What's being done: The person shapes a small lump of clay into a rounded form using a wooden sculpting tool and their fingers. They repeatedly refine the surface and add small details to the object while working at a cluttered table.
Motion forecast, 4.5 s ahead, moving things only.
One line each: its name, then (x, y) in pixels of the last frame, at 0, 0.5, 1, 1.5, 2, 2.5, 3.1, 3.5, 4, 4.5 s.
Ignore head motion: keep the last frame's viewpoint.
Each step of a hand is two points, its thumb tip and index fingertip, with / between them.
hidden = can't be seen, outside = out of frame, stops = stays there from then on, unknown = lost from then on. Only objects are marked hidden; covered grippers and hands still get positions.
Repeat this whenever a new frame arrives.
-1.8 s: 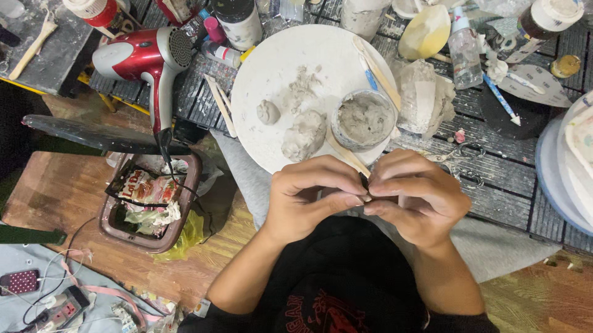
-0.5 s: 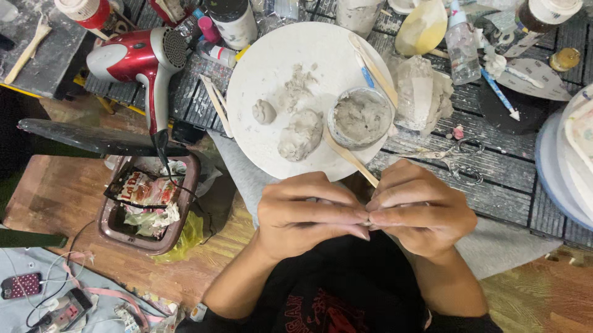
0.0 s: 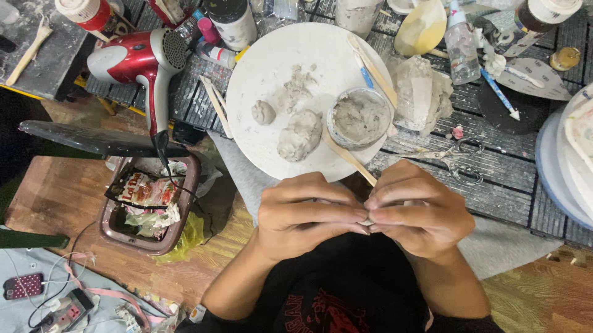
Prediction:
tiny gray clay piece: (366, 222) (364, 218) (361, 203) (359, 190) (370, 184) (366, 194) (359, 206) (359, 202) (360, 206) (364, 187)
left hand: (356, 225)/(358, 211) (354, 220)/(358, 210) (353, 217)/(353, 198) (345, 196)/(348, 182) (338, 190)/(335, 171) (359, 200)/(361, 185) (351, 211)/(347, 198) (352, 212)/(354, 191) (354, 211)/(356, 199) (274, 124)/(250, 96)
right hand: (370, 231)/(377, 212) (370, 217)/(372, 204) (371, 204)/(373, 194) (364, 194)/(366, 187) (381, 186)/(374, 177) (380, 195)/(374, 187) (368, 213)/(368, 194) (365, 207)/(369, 195) (358, 209)/(367, 200) (373, 191)/(371, 181)

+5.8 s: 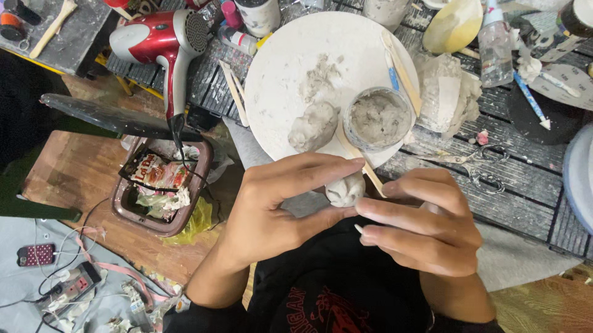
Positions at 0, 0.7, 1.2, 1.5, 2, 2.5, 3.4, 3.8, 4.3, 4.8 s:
small rounded gray clay figure: (345, 190) (348, 197) (357, 207) (361, 210) (361, 209) (361, 209) (361, 206) (363, 205) (359, 200) (362, 206)
tiny gray clay piece: (359, 228) (363, 232) (377, 221) (376, 223) (379, 220) (373, 219) (370, 219) (371, 216) (369, 217) (363, 224)
left hand: (347, 212)/(355, 163) (354, 222)/(362, 172) (361, 234)/(372, 184) (363, 238)/(376, 186) (362, 235)/(373, 186) (365, 247)/(374, 185) (355, 240)/(371, 183) (339, 238)/(374, 175) (360, 213)/(371, 180) (358, 215)/(372, 185)
right hand: (356, 237)/(372, 225) (360, 242)/(376, 232) (384, 233)/(390, 216) (382, 235)/(387, 218) (379, 229)/(389, 213) (374, 222)/(386, 213) (367, 225)/(384, 220) (368, 221)/(388, 216) (359, 226)/(381, 216) (354, 240)/(371, 230)

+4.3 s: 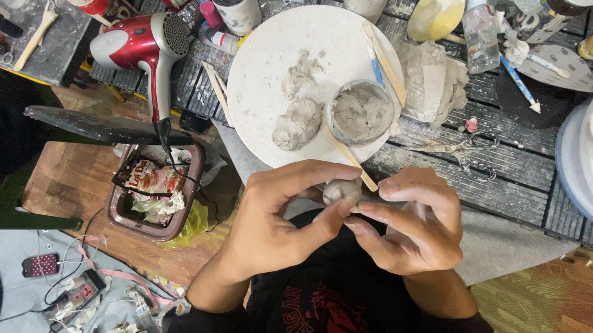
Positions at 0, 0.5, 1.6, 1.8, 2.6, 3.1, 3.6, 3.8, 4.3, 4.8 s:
small rounded gray clay figure: (341, 193) (345, 198) (352, 213) (350, 209) (337, 195) (343, 199) (310, 187) (307, 190) (335, 203) (351, 215)
wooden sculpting knife: (350, 157) (350, 157) (350, 157) (350, 157) (350, 157) (350, 157) (350, 157) (348, 164) (423, 177) (474, 252)
left hand: (344, 206)/(353, 172) (343, 208)/(356, 177) (347, 239)/(357, 184) (343, 236)/(351, 182) (314, 196)/(347, 174) (324, 206)/(349, 176) (306, 207)/(322, 160) (307, 210)/(318, 167) (341, 233)/(347, 181) (356, 250)/(361, 197)
right hand: (347, 219)/(367, 208) (342, 234)/(358, 223) (372, 223)/(382, 212) (369, 217)/(379, 209) (358, 250)/(377, 220) (341, 263)/(366, 217) (344, 184)/(365, 157) (352, 178)/(358, 160) (455, 198)/(446, 189) (561, 274)/(519, 251)

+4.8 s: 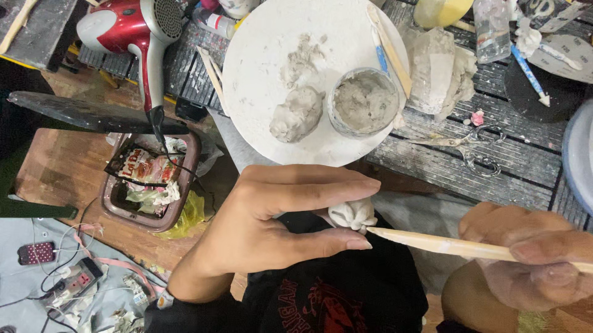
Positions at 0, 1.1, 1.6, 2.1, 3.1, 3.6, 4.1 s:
small rounded gray clay figure: (351, 212) (355, 220) (358, 214) (355, 210) (356, 217) (356, 216) (361, 189)
wooden sculpting knife: (477, 250) (476, 280) (478, 276) (451, 286) (474, 289) (475, 289) (467, 262)
left hand: (356, 248)/(363, 194) (357, 248)/(378, 202) (354, 246)/(364, 197) (357, 244)/(367, 191) (357, 250)/(362, 202) (362, 250)/(364, 201) (358, 221)/(367, 174)
right hand: (564, 272)/(522, 249) (491, 313)/(472, 278) (506, 298)/(480, 276) (450, 305)/(453, 295) (493, 314)/(482, 293) (481, 302)/(483, 287) (431, 267)/(437, 251)

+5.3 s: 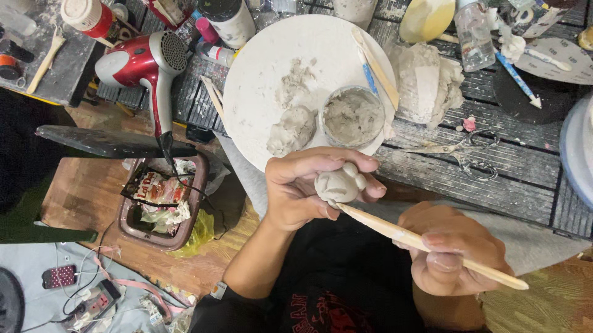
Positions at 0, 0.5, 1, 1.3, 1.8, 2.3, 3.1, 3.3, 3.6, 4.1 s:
small rounded gray clay figure: (339, 184) (342, 189) (346, 195) (348, 196) (354, 198) (357, 195) (365, 196) (367, 198) (368, 197) (360, 165)
wooden sculpting knife: (432, 246) (440, 257) (458, 270) (451, 271) (439, 261) (433, 267) (428, 266) (445, 275) (429, 270) (491, 224)
left hand: (331, 213)/(339, 162) (333, 219)/(344, 163) (340, 226)/(347, 169) (344, 228)/(349, 174) (338, 225)/(357, 172) (341, 217)/(355, 172) (351, 219)/(363, 173) (350, 222)/(365, 168) (356, 222)/(365, 175) (360, 203)/(349, 143)
right hand: (446, 261)/(432, 231) (447, 268)/(441, 249) (461, 280)/(458, 265) (453, 281)/(440, 259) (449, 274)/(447, 259) (434, 271)/(435, 258) (421, 279)/(429, 261) (433, 279)/(455, 271) (434, 283)/(432, 266) (479, 222)/(521, 240)

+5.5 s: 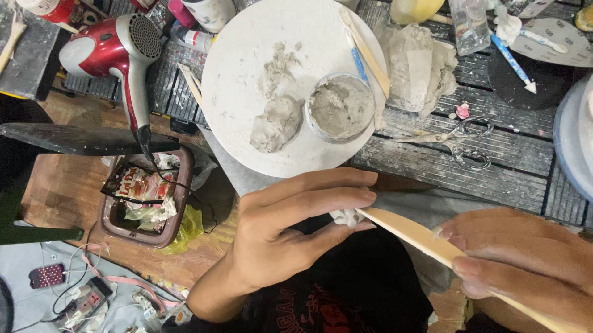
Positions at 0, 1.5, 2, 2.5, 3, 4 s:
small rounded gray clay figure: (347, 216) (350, 218) (350, 222) (350, 227) stops
wooden sculpting knife: (468, 266) (475, 264) (485, 230) (489, 222) (489, 219) (474, 209)
left hand: (361, 224)/(365, 194) (358, 224)/(366, 199) (363, 226)/(365, 200) (367, 234)/(363, 208) (370, 240)/(367, 210) (367, 246)/(362, 218)
right hand: (466, 295)/(451, 264) (493, 232)/(470, 249) (492, 226)/(476, 206) (513, 220)/(494, 208) (503, 211)/(486, 199) (493, 205)/(480, 191)

